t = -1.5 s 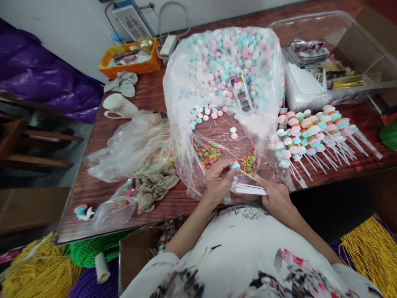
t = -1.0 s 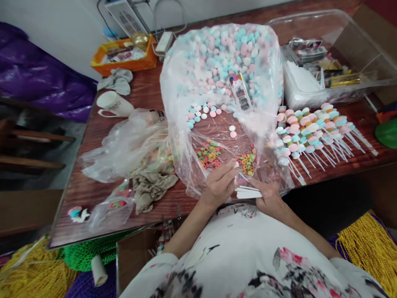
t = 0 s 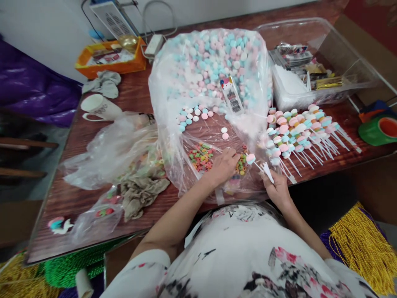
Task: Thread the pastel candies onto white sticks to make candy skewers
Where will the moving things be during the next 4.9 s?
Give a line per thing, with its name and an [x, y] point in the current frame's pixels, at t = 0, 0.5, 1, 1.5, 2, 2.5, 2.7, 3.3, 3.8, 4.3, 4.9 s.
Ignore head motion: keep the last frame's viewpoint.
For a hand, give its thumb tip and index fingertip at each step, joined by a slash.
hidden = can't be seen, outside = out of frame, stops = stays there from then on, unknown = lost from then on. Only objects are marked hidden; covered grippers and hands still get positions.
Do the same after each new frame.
bundle of white sticks: [267, 172] [259, 185] [253, 185] [249, 190] [243, 192] [249, 189] [241, 194] [262, 169] [250, 182] [247, 184] [255, 178]
white skewer stick with candies: [256, 165] [244, 173] [242, 175] [240, 177] [240, 178] [239, 176] [237, 176] [250, 160] [241, 169] [239, 171] [240, 166]
blue pastel candy: [252, 161] [241, 171] [237, 172] [236, 175] [236, 176] [236, 174] [234, 175] hidden hidden hidden hidden
pink pastel candy: [250, 158] [238, 169] [235, 171] [234, 173] [233, 175] [233, 172] [232, 174] [254, 165] [246, 171] [245, 173] [247, 170]
yellow candy ring: hidden [230, 163] [227, 168] [228, 171] [229, 173] [229, 171] [227, 173] [252, 162] [242, 170] [241, 171] [243, 167]
white pastel candy: [224, 130] [224, 130] [224, 130] [224, 130] [224, 130] [224, 130] [224, 130] [224, 130] [222, 129] [223, 138] [225, 153]
pink pastel candy: [225, 136] [225, 136] [225, 136] [225, 136] [225, 136] [225, 136] [225, 136] [225, 136] hidden hidden [220, 147]
left hand: [235, 164]/[240, 161] [231, 169]/[229, 165] [227, 174]/[229, 172] [227, 172]/[225, 169] [227, 174]/[226, 172] [227, 171]/[226, 169] [229, 174]/[226, 172] [226, 142]/[226, 141] [223, 131]/[221, 135] [228, 129]/[228, 131] [221, 152]/[221, 142]
right hand: [264, 177]/[260, 182] [260, 185]/[251, 182] [258, 187]/[248, 185] [256, 190]/[247, 191] [257, 186]/[250, 185] [256, 188]/[244, 178] [256, 188]/[243, 179] [258, 175]/[250, 174] [257, 181]/[244, 173] stops

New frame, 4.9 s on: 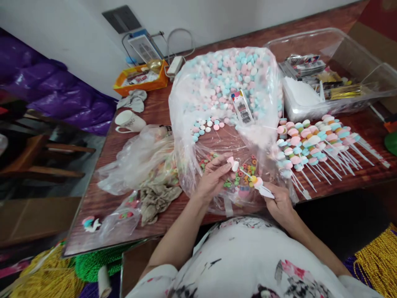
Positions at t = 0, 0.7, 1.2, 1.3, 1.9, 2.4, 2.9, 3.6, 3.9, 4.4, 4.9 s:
bundle of white sticks: [265, 191] [246, 201] [253, 197] [253, 198] [252, 203] [251, 202] [255, 194] [240, 197] [253, 187] [270, 173] [288, 170]
white skewer stick with candies: [250, 178] [245, 186] [241, 184] [241, 185] [242, 185] [242, 186] [244, 185] [224, 191] [231, 189] [252, 170] [268, 163]
pink pastel candy: [257, 182] [252, 190] [247, 188] [247, 189] [250, 190] [251, 189] hidden hidden hidden [254, 174] [268, 169]
yellow candy ring: [253, 179] [247, 188] [243, 185] [244, 187] [245, 187] [246, 186] hidden hidden hidden hidden hidden
white pastel candy: [235, 166] [231, 180] [229, 180] [228, 180] [232, 179] [234, 182] [235, 182] hidden hidden hidden hidden
pink pastel candy: [230, 161] [227, 180] [225, 175] [225, 176] [217, 176] [227, 180] [231, 181] [239, 174] [243, 170] [249, 165] [267, 158]
left hand: [231, 165]/[231, 154] [232, 185]/[230, 177] [222, 175]/[227, 171] [222, 175]/[226, 172] [215, 174]/[212, 167] [224, 177]/[227, 176] [236, 188]/[236, 177] [214, 190]/[210, 180] [220, 195]/[219, 183] [227, 193]/[224, 178] [232, 182]/[238, 180]
right hand: [266, 193]/[255, 187] [267, 202]/[255, 193] [259, 203]/[246, 199] [260, 203]/[246, 198] [263, 203]/[249, 193] [264, 202]/[251, 193] [264, 198]/[252, 191] [232, 200]/[233, 204] [237, 195]/[240, 198] [253, 182]/[256, 191] [266, 174]/[267, 184]

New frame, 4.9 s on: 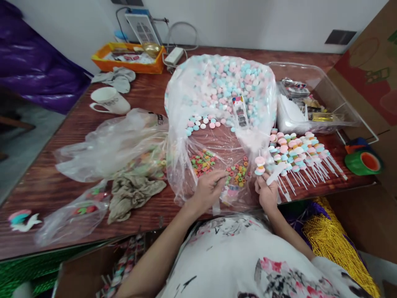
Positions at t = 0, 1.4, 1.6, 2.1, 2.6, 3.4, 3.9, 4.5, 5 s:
bundle of white sticks: [277, 173] [242, 207] [240, 199] [240, 200] [240, 198] [256, 189] [255, 189] [253, 189] [246, 195]
white skewer stick with candies: [260, 166] [234, 189] [235, 187] [230, 186] [232, 182] [244, 177] [244, 176] [243, 176] [236, 180]
pink pastel candy: [260, 171] [240, 192] [240, 190] [235, 190] [234, 187] [247, 181] [246, 180] [247, 180] [242, 185]
white pastel candy: hidden [234, 188] [235, 187] [230, 186] [236, 182] [244, 177] [244, 176] [244, 176] [238, 181]
pink pastel candy: [260, 161] [231, 186] [232, 186] [228, 185] [232, 180] [243, 174] [243, 174] [242, 174] [235, 179]
orange candy ring: hidden [220, 183] [221, 183] [223, 183] [228, 178] [242, 173] [241, 173] [240, 173] [232, 178]
left hand: [226, 180]/[232, 177] [224, 188]/[221, 183] [223, 189]/[222, 183] [218, 185]/[220, 179] [229, 184]/[228, 167] [202, 129]/[205, 128] [208, 119]/[209, 120] [211, 132]/[215, 131] [226, 172]/[220, 160]
right hand: [258, 176]/[256, 185] [250, 204]/[240, 202] [252, 203]/[242, 202] [245, 202]/[236, 205] [241, 196]/[233, 198] [250, 187]/[247, 192] [250, 187]/[245, 189] [250, 188]/[246, 191] [251, 196]/[240, 193]

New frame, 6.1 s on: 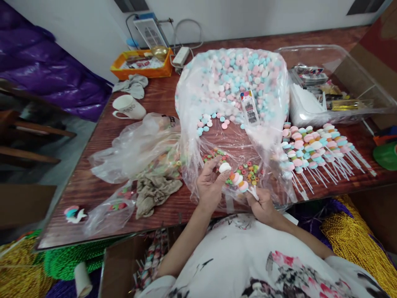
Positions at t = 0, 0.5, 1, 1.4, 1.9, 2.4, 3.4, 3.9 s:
bundle of white sticks: [254, 193] [249, 191] [249, 191] [310, 160] [321, 194] [278, 187] stops
white skewer stick with candies: [235, 178] [237, 179] [243, 173] [301, 145] hidden hidden hidden hidden
pink pastel candy: [243, 186] [242, 186] [249, 180] hidden hidden hidden hidden hidden
white pastel candy: [238, 180] [237, 180] [245, 175] hidden hidden hidden hidden hidden
pink pastel candy: [236, 178] [235, 178] [243, 173] hidden hidden hidden hidden hidden
orange candy ring: [232, 176] [232, 176] [239, 171] hidden hidden hidden hidden hidden
white pastel candy: [225, 168] [231, 171] [236, 166] hidden hidden hidden hidden hidden
left hand: [229, 173]/[220, 161] [232, 182]/[234, 170] [231, 177]/[233, 165] [228, 178]/[229, 167] [223, 185]/[227, 180] [222, 131]/[219, 128] unknown
right hand: [247, 194]/[247, 203] [247, 193]/[248, 202] [259, 195]/[250, 196] [308, 168]/[302, 163] [287, 183]/[281, 178] [267, 188]/[263, 193] [266, 189]/[260, 188] [266, 189]/[261, 190]

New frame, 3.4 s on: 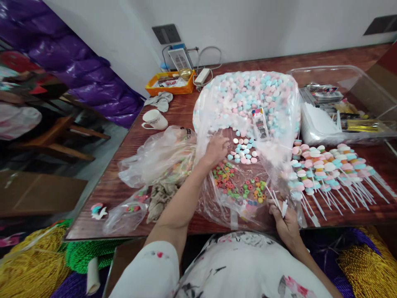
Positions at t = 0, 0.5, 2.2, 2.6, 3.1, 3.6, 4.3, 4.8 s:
bundle of white sticks: [284, 209] [284, 209] [307, 211] [306, 216] [295, 213] [292, 213] [270, 219] [263, 221]
white skewer stick with candies: hidden hidden hidden hidden [275, 196] [272, 194] [257, 202] [254, 203]
large clear bag of pastel candies: [246, 136] [246, 137] [239, 143] [243, 136] stops
right hand: [273, 208]/[268, 207] [274, 209]/[268, 208] [284, 206]/[280, 197] [282, 206]/[278, 203] [277, 207]/[272, 202] [278, 209]/[271, 207] [273, 224]/[262, 208] [270, 226]/[257, 210]

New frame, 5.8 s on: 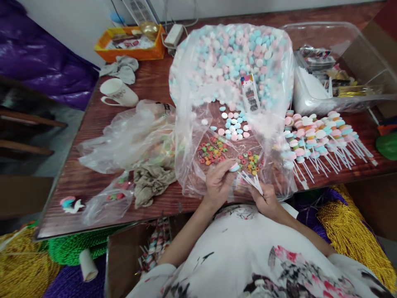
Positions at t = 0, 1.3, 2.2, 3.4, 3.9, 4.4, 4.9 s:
bundle of white sticks: [257, 185] [287, 178] [281, 183] [251, 191] [255, 183] [271, 183] [277, 179]
white skewer stick with candies: [244, 175] [271, 171] [267, 173] [244, 179] [243, 177] [258, 171] [267, 170]
blue pastel candy: [235, 168] [273, 175] [269, 177] [250, 182] hidden hidden hidden
pink pastel candy: [233, 165] [272, 171] [267, 173] [248, 180] [246, 178] [262, 175] [269, 172]
green candy ring: hidden hidden hidden [230, 174] [232, 172] [258, 171] [265, 168]
left hand: [236, 174]/[238, 164] [225, 164]/[229, 165] [238, 167]/[240, 169] [230, 174]/[225, 169] [230, 172]/[218, 154] [250, 168]/[248, 153] [215, 132]/[218, 131]
right hand: [251, 188]/[243, 189] [271, 180]/[271, 187] [270, 183]/[269, 190] [261, 192]/[250, 187] [253, 187]/[250, 194] [265, 183]/[263, 190] [272, 181]/[268, 183]

